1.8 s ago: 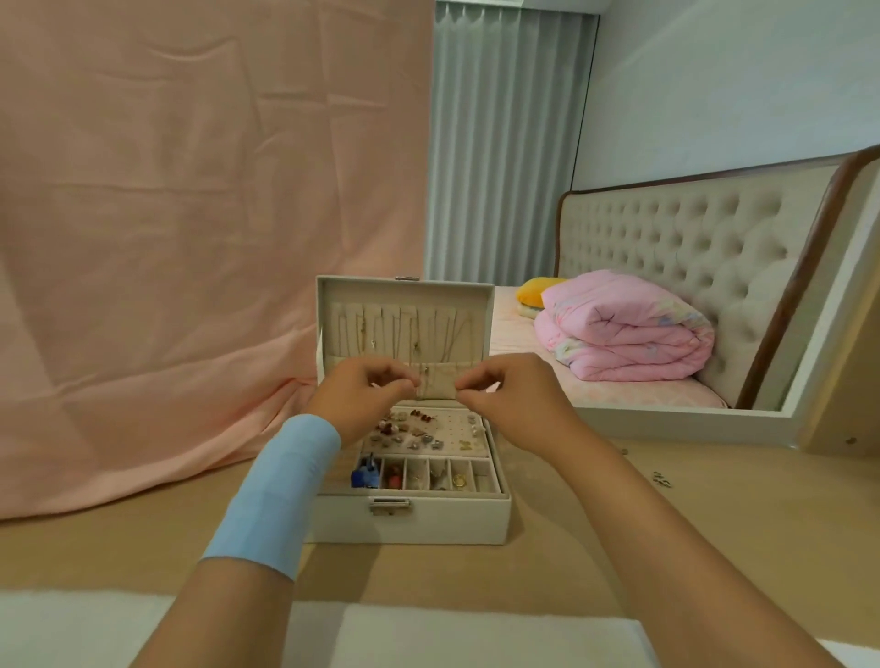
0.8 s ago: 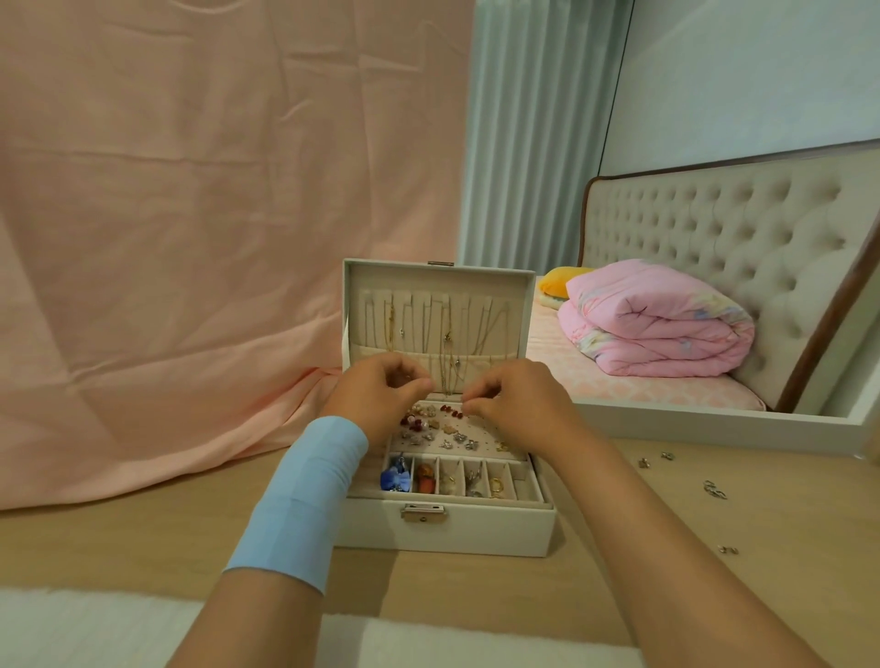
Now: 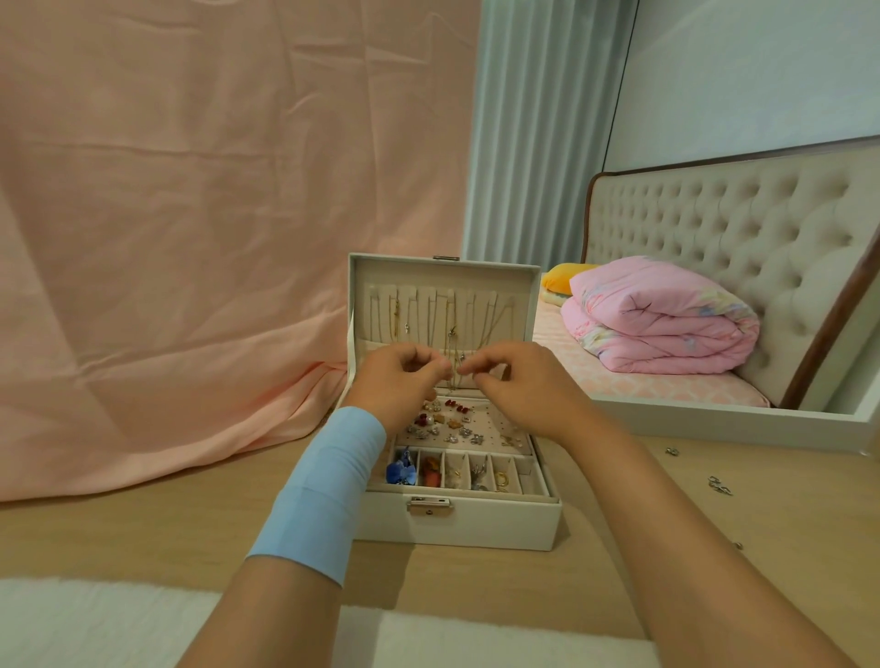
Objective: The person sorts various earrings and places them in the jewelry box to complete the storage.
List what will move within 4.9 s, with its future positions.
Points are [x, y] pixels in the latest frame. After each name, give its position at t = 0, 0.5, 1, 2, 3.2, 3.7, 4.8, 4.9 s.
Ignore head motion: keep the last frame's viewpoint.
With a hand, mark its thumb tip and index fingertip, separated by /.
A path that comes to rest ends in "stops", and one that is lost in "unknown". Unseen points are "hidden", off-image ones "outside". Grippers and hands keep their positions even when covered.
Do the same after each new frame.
tiny stud earring: [455, 369] [458, 345] [455, 346] [471, 418] hidden hidden hidden hidden
small metallic stud earrings: [738, 545] [738, 545] [738, 545] [738, 545] [738, 545] [738, 545] [688, 486] [670, 466]
left hand: [448, 355]/[452, 364] [453, 336]/[461, 345] [451, 346]/[455, 350] [455, 408]/[475, 410] [481, 394]/[492, 394] [657, 458]/[680, 459] [680, 486]/[685, 492] [660, 466]/[669, 466]
right hand: [475, 373]/[454, 369] [462, 343]/[460, 339] [455, 340]/[450, 355] [472, 418]/[478, 420] [568, 392]/[545, 393] [708, 470]/[687, 468] [690, 489]/[689, 487] [669, 468]/[672, 468]

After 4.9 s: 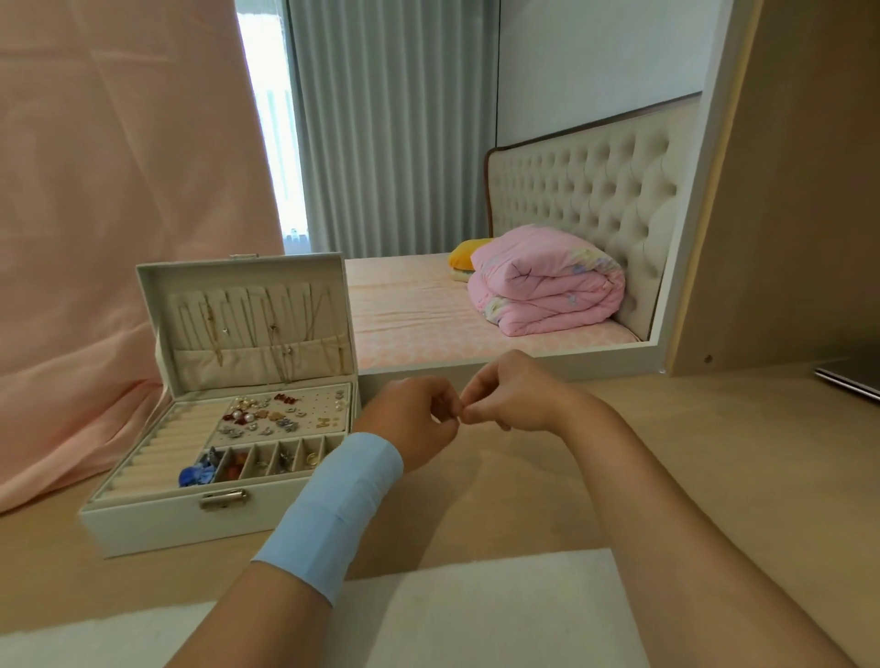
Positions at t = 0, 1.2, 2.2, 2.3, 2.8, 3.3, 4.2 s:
small metallic stud earrings: [459, 416] [281, 363] [277, 359] [277, 364] [304, 416] [297, 423] hidden
left hand: [455, 418]/[459, 416] [280, 366]/[283, 368] [273, 354]/[270, 336] [274, 355]/[270, 337] [280, 401]/[291, 395] [286, 417]/[303, 409] [468, 406]/[479, 390]
right hand: [462, 418]/[460, 417] [284, 359]/[283, 358] [278, 362]/[256, 355] [277, 370]/[259, 361] [307, 416]/[299, 415] [311, 415]/[292, 429] [523, 389]/[498, 385]

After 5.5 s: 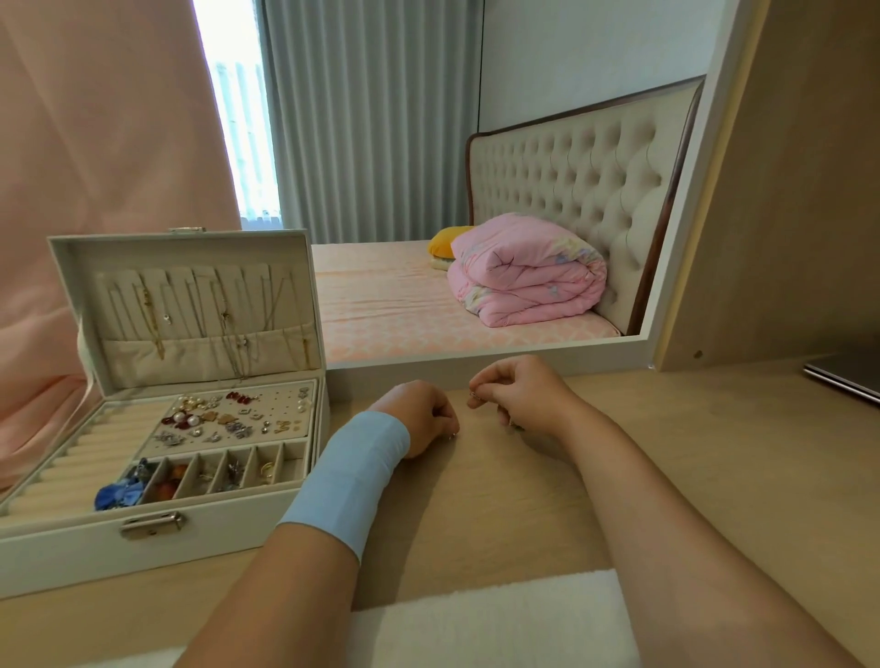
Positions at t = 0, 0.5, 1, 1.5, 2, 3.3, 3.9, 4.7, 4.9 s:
small silver earring: [472, 395] [449, 392] [358, 374] [226, 328] [235, 336] [225, 343] [267, 388] [268, 395] hidden
small silver earring: [454, 434] [432, 401] [349, 375] [216, 331] [222, 343] [225, 347] [247, 389] [263, 395] hidden
left hand: [453, 421]/[455, 424] [427, 402]/[434, 403] [347, 376]/[354, 376] [222, 331]/[226, 341] [227, 342]/[233, 340] [228, 351]/[228, 341] [232, 374]/[258, 367] [249, 392]/[273, 374] [280, 372]/[298, 355]
right hand: [476, 389]/[470, 392] [453, 396]/[446, 394] [358, 376]/[352, 394] [224, 332]/[231, 322] [239, 340]/[232, 329] [237, 357]/[219, 336] [268, 392]/[265, 393] [292, 382]/[263, 393] [318, 378]/[288, 381]

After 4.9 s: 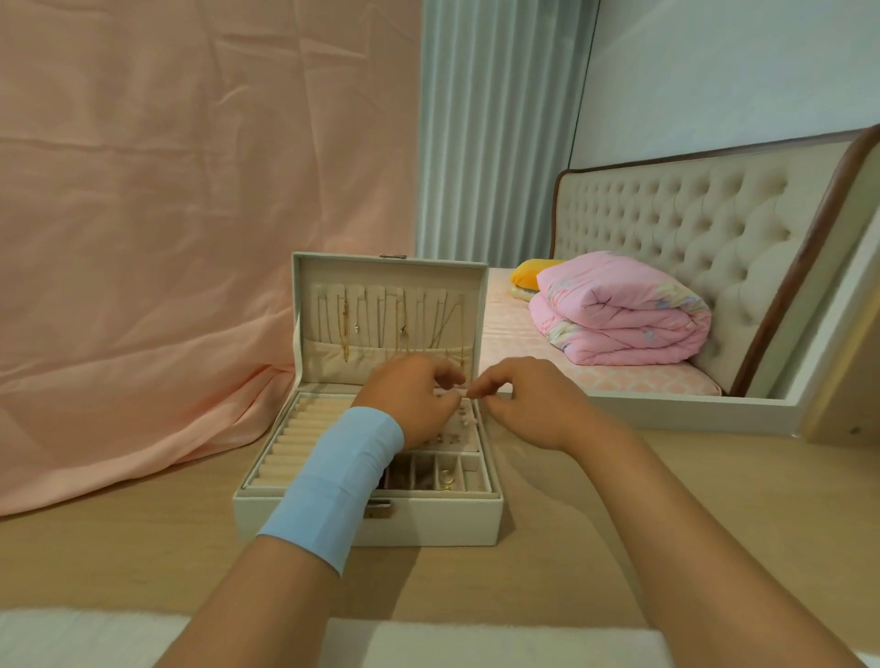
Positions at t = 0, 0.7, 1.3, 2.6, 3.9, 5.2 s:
white jewelry box lid: [389, 321] [389, 321] [389, 321] [389, 321] [389, 321] [386, 338]
dark linked hoop earrings: [661, 470] [661, 470] [655, 474] [467, 427] [476, 474] hidden
left hand: [458, 388]/[468, 375] [660, 464]/[663, 448] [643, 459]/[639, 464] [422, 415]/[428, 415] [466, 432]/[464, 432] [301, 373]/[277, 315]
right hand: [486, 399]/[464, 398] [672, 464]/[651, 451] [661, 468]/[662, 472] [466, 426]/[466, 429] [472, 466]/[472, 469] [481, 368]/[496, 315]

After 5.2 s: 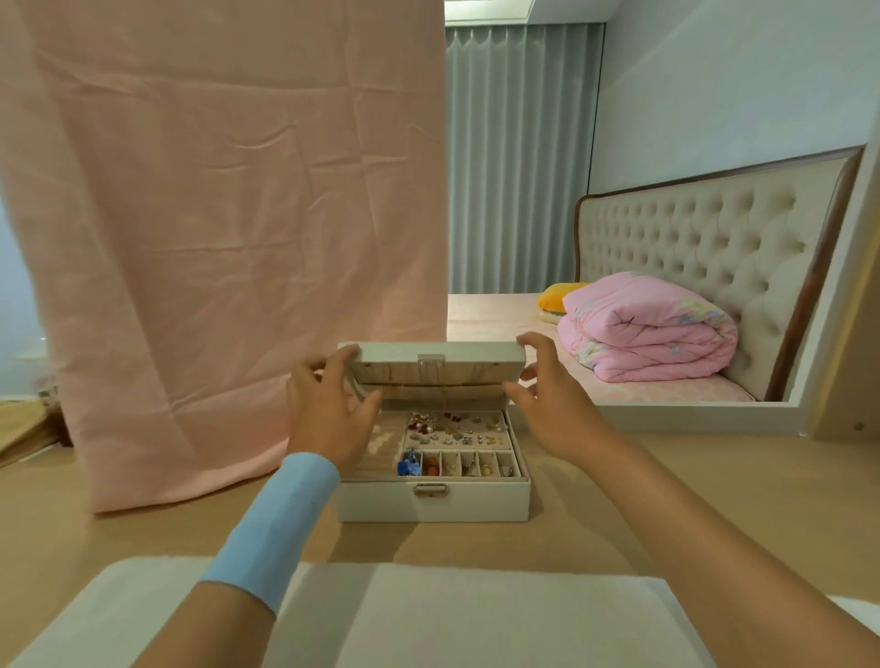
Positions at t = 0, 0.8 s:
white jewelry box lid: [433, 364] [434, 431]
left hand: [376, 391]/[358, 350] [368, 475]/[358, 441]
right hand: [506, 382]/[515, 342] [504, 477]/[504, 437]

